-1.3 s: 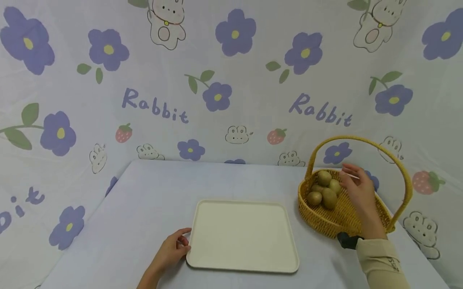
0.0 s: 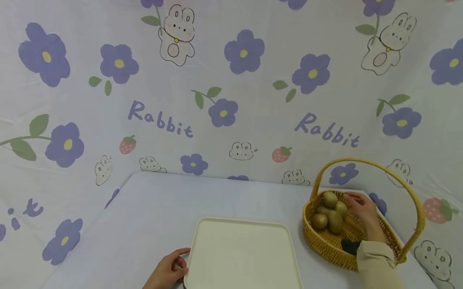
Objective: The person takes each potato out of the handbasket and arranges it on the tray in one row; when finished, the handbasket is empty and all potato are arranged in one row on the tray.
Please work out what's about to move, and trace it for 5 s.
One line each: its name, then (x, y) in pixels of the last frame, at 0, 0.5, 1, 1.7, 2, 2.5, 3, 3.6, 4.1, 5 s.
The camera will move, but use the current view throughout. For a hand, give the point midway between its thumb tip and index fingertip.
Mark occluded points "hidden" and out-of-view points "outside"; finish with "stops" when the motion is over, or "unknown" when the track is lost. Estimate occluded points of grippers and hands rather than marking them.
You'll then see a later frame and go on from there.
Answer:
oval yellow potato: (335, 222) (335, 220) (330, 200) (248, 214) (217, 223) (206, 224) stops
right hand: (338, 190) (327, 210) (325, 187) (252, 201) (221, 214) (211, 215) (213, 214) (276, 188) (327, 179) (338, 198)

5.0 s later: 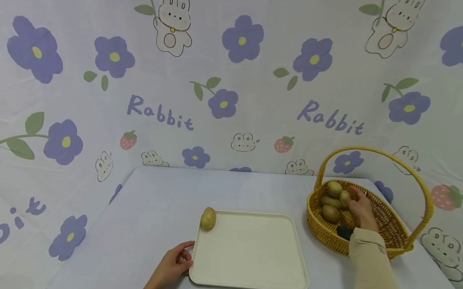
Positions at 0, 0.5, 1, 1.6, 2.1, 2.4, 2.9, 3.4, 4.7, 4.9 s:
pale greenish-yellow potato: (345, 198) (344, 200) (343, 203) (343, 204) (346, 193) (320, 184) (246, 208) (226, 218) stops

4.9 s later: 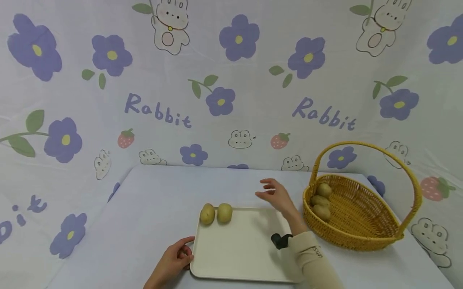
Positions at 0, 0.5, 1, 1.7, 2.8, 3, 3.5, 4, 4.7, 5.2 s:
round tan potato: (323, 190) (323, 190) (323, 190) (323, 189) (324, 193) (325, 186) (297, 179) (250, 212) (244, 214) (243, 214)
right hand: (260, 184) (321, 167) (328, 171) (319, 182) (317, 186) (318, 179) (291, 177) (248, 204) stops

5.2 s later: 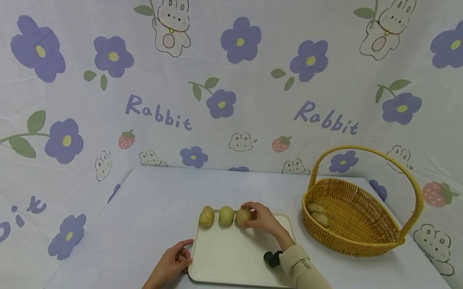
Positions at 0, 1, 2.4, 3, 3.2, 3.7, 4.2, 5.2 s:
oblong brownish potato: (315, 208) (315, 208) (314, 209) (318, 193) (315, 182) (276, 201) (266, 218) (263, 219)
right hand: (245, 209) (308, 173) (310, 202) (315, 185) (314, 174) (277, 191) (267, 208) (290, 185)

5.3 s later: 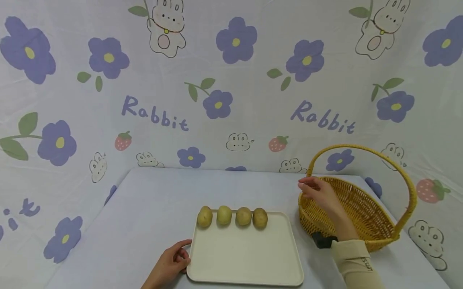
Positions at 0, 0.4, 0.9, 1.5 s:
right hand: (297, 180) (329, 173) (330, 177) unknown

